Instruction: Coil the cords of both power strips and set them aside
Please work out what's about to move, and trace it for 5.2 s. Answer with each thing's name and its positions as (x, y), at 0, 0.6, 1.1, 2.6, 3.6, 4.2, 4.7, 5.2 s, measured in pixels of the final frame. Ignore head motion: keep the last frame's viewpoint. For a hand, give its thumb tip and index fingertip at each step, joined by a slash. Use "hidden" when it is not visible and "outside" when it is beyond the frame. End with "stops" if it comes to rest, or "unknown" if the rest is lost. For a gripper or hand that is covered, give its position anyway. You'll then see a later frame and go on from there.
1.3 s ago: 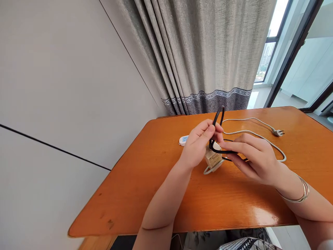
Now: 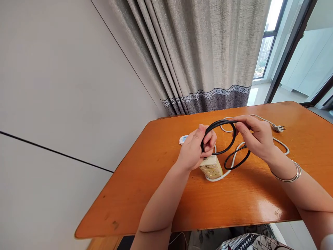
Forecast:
cream power strip with black cord: (211, 165) (211, 166) (205, 159) (204, 157) (205, 159) (210, 160) (203, 160) (204, 157)
left hand: (207, 119)/(204, 143) (205, 121)/(199, 148) (164, 106)/(170, 135) (168, 111)/(181, 138) (191, 120)/(192, 145) (209, 142)/(210, 163) (176, 112)/(179, 138) (186, 116)/(191, 137)
right hand: (236, 123)/(228, 123) (231, 122)/(228, 133) (222, 149)/(217, 140) (215, 163)/(215, 157) (227, 162)/(226, 160) (223, 139)/(221, 136) (213, 151)/(216, 154) (210, 139)/(213, 141)

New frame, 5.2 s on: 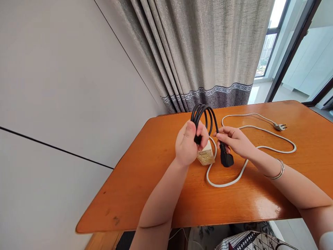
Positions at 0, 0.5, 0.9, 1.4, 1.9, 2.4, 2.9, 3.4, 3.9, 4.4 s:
cream power strip with black cord: (206, 153) (214, 143) (213, 142) (214, 146) (210, 146) (216, 162) (217, 161) (221, 157) stops
left hand: (189, 111)/(193, 134) (215, 145)/(219, 157) (205, 141)/(211, 154) (207, 140)/(210, 156) (201, 134)/(206, 151) (204, 117)/(213, 139) (208, 113)/(218, 122) (228, 150)/(220, 111) (209, 122)/(220, 117) (215, 120)/(221, 120)
right hand: (212, 136)/(215, 138) (213, 140)/(218, 143) (213, 138)/(214, 140) (220, 145)/(211, 136) (217, 147)/(210, 137) (233, 120)/(228, 130) (233, 110)/(234, 126) (245, 104)/(246, 118) (241, 105)/(240, 119) (233, 110)/(236, 121)

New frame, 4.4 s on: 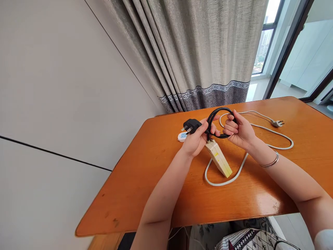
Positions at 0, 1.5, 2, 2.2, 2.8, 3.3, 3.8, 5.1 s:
cream power strip with black cord: (219, 158) (214, 152) (216, 141) (221, 133) (220, 139) (217, 135) (223, 123) (226, 118)
left hand: (211, 119)/(217, 119) (194, 111)/(197, 121) (200, 113)/(198, 122) (202, 114)/(200, 123) (197, 115)/(198, 121) (193, 112)/(194, 120) (204, 121)/(205, 125) (212, 126)/(215, 121)
right hand: (229, 108)/(233, 119) (207, 144)/(206, 141) (229, 150)/(222, 140) (235, 133)/(229, 128) (217, 145)/(216, 121) (227, 143)/(225, 135) (226, 119)/(223, 116) (229, 117)/(224, 116)

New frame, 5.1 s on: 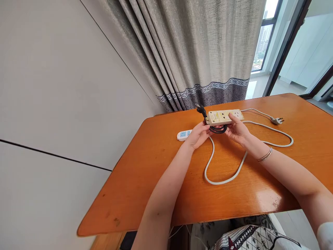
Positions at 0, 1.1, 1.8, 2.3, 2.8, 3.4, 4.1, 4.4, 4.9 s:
cream power strip with black cord: (225, 117) (232, 114) (297, 106) (290, 107) (284, 108) (289, 109) stops
white power strip with white cord: (185, 135) (185, 135) (185, 135) (185, 135) (185, 135) (186, 141) (220, 191) (231, 193) (234, 206)
left hand: (211, 124)/(214, 120) (215, 125)/(217, 125) (222, 142)/(223, 136) (222, 142)/(223, 136) (222, 142)/(223, 137) (205, 142)/(214, 137) (210, 139)/(213, 144) (197, 131)/(201, 136) (193, 137)/(201, 139)
right hand: (228, 115)/(223, 115) (235, 111)/(233, 111) (298, 104)/(300, 104) unknown

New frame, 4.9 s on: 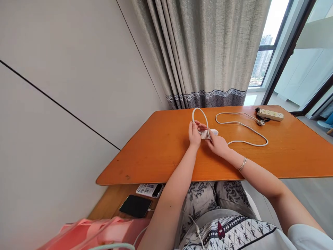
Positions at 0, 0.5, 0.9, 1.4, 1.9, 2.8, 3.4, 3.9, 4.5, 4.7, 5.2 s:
white power strip with white cord: (209, 133) (208, 138) (208, 134) (215, 142) (218, 158) (215, 160) (216, 154) (219, 156) (216, 152) (213, 146) (207, 141)
left hand: (193, 119)/(198, 124) (207, 128)/(209, 130) (206, 124)/(208, 128) (200, 121)/(204, 129) (202, 124)/(207, 135) (207, 127)/(210, 133) (199, 124)/(202, 130) (202, 122)/(204, 131) (198, 122)/(199, 131) (189, 120)/(191, 129) (180, 120)/(184, 128)
right hand: (206, 140)/(207, 130) (208, 142)/(204, 137) (214, 138)/(209, 132) (215, 139)/(216, 137) (218, 130)/(216, 128) (219, 129)/(215, 127) (216, 135)/(213, 134) (221, 122)/(217, 125) (216, 129)/(215, 128) (217, 141)/(215, 135) (226, 123)/(225, 123)

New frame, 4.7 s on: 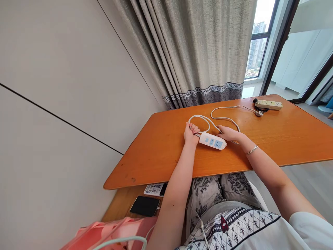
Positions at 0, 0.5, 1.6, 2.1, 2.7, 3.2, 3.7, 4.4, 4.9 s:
white power strip with white cord: (213, 141) (207, 137) (207, 139) (211, 138) (213, 138) (211, 139) (216, 139) (217, 153) (217, 154)
left hand: (187, 118)/(190, 126) (178, 119)/(182, 126) (189, 122)/(197, 129) (182, 119)/(192, 128) (185, 119)/(194, 129) (195, 121)/(201, 130) (195, 119)/(200, 129) (195, 119)/(202, 129) (199, 121)/(203, 129)
right hand: (217, 136)/(215, 130) (223, 118)/(223, 118) (208, 138)/(203, 134) (213, 132)/(208, 133) (217, 135)/(211, 139) (211, 140)/(207, 141) (212, 132)/(210, 126) (215, 121)/(213, 126) (217, 121)/(212, 121)

